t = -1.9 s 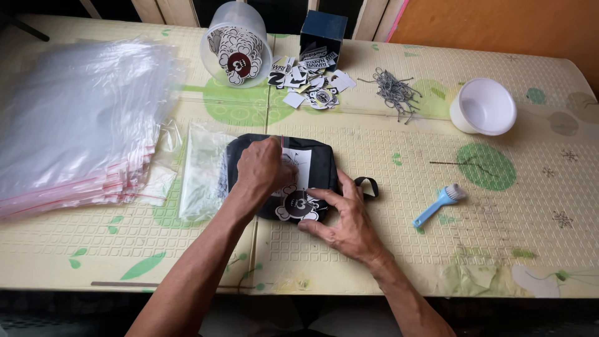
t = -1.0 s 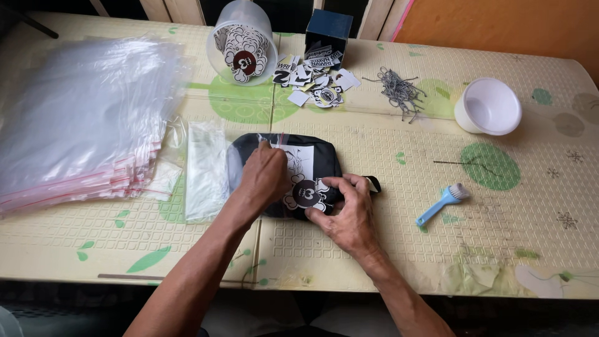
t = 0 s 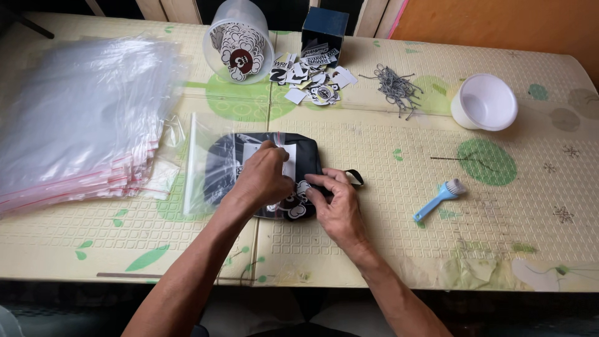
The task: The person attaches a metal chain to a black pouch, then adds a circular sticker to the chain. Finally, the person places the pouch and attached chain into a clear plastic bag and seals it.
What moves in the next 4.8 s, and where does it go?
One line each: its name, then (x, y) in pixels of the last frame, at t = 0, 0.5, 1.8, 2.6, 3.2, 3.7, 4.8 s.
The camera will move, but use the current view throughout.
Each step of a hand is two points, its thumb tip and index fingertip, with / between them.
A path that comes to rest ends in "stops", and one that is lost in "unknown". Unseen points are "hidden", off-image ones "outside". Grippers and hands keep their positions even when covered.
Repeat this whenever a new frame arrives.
black pouch with white card and skull tag: (264, 175) (284, 176) (280, 191) (287, 186) (309, 174) (319, 169) (299, 161)
clear zip bag with red seal: (236, 170) (256, 171) (261, 180) (268, 168) (297, 169) (295, 163) (294, 161)
left hand: (281, 183)/(286, 163) (302, 179)/(312, 156) (311, 153)/(310, 151) (331, 161)/(339, 159) (302, 142)/(296, 94) (337, 208)/(332, 201) (357, 205)/(351, 207)
right hand: (309, 188)/(306, 175) (334, 195)/(331, 180) (327, 191)/(332, 176) (315, 182)/(327, 181) (345, 179)/(353, 177) (376, 174)/(376, 184) (365, 186)/(354, 172)

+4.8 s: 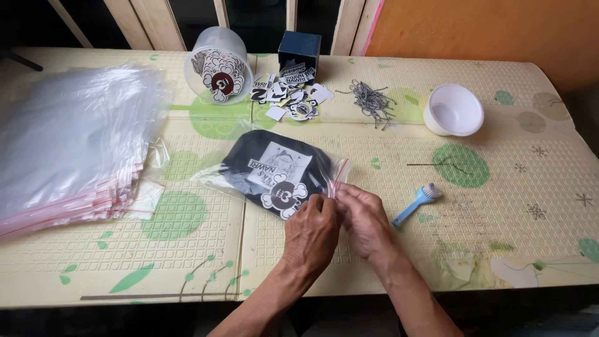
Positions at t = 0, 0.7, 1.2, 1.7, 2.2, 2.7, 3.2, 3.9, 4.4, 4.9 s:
black pouch with white card and skull tag: (276, 174) (264, 174) (265, 176) (268, 178) (268, 178) (268, 177) (264, 175) (259, 176) stops
left hand: (334, 213)/(329, 215) (308, 195)/(296, 176) (314, 208)/(308, 179) (319, 212)/(314, 178) (318, 212)/(304, 175) (315, 209)/(301, 172) (315, 211)/(299, 169) (330, 235)/(325, 190) (322, 226)/(330, 218) (338, 232)/(346, 230)
right hand: (340, 194)/(330, 182) (318, 181)/(321, 176) (310, 190)/(312, 180) (348, 207)/(343, 196) (335, 191)/(336, 192) (323, 212)/(335, 217) (313, 175)/(310, 171) (315, 189)/(313, 191) (323, 173)/(321, 179) (322, 168)/(320, 177)

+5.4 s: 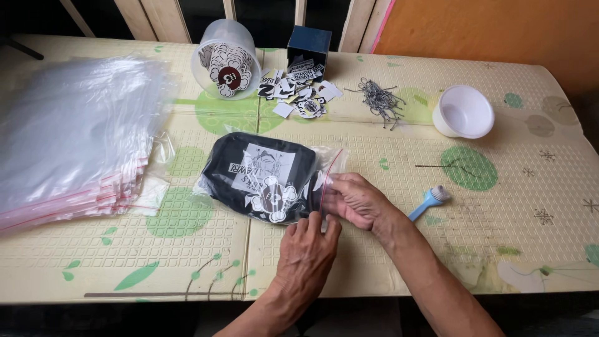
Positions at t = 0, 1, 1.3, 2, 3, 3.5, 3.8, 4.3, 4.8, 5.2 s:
black pouch with white card and skull tag: (262, 176) (259, 183) (257, 184) (260, 185) (269, 191) stops
clear zip bag with red seal: (270, 179) (269, 184) (267, 186) (272, 187) (282, 191) (280, 192) (284, 193) stops
left hand: (317, 240)/(327, 220) (334, 229)/(343, 238) (331, 237)/(340, 243) (341, 237)/(348, 246) (371, 248)/(373, 240) (266, 175)/(257, 152) (282, 190)/(269, 163) (315, 179)/(311, 153) (346, 191)/(341, 163) (347, 204)/(341, 170)
right hand: (322, 180)/(319, 182) (315, 208)/(297, 175) (313, 205)/(308, 181) (316, 170)/(308, 169) (354, 160)/(353, 153) (265, 203)/(290, 168) (273, 209)/(296, 170) (276, 214)/(283, 168) (365, 170)/(370, 160) (351, 166)/(360, 162)

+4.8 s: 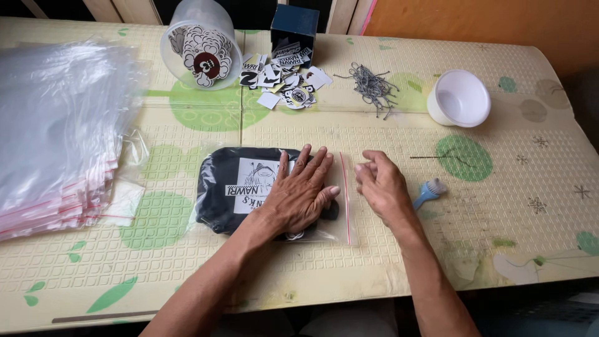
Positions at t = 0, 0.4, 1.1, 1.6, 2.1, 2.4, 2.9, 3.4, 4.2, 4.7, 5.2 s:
left hand: (340, 190)/(333, 159) (342, 203)/(334, 165) (346, 208)/(335, 161) (348, 207)/(335, 162) (332, 157)/(329, 145) (340, 149)/(338, 153) (335, 140)/(333, 145) (338, 143)/(335, 147) (342, 143)/(339, 148) (342, 141)/(329, 149) (328, 136)/(324, 124)
right hand: (359, 165)/(364, 154) (343, 160)/(352, 155) (345, 150)/(349, 146) (341, 153)/(354, 148) (343, 157)/(355, 149) (345, 152)/(357, 146) (339, 159)/(353, 150) (340, 174)/(353, 167) (351, 224)/(362, 214) (353, 233)/(364, 234) (355, 215)/(361, 187)

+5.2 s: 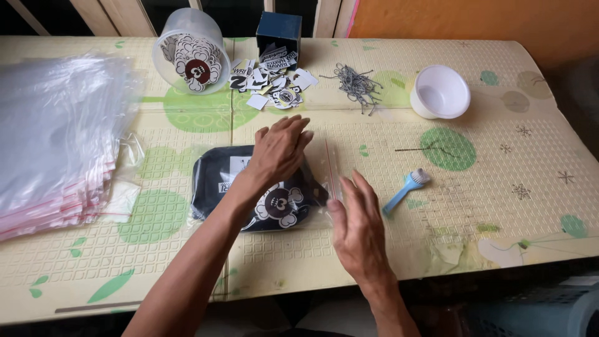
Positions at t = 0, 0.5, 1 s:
left hand: (310, 131)/(307, 121) (256, 169)/(238, 146) (249, 163)/(228, 133)
right hand: (334, 202)/(340, 177) (263, 183)/(286, 147) (272, 178)/(298, 140)

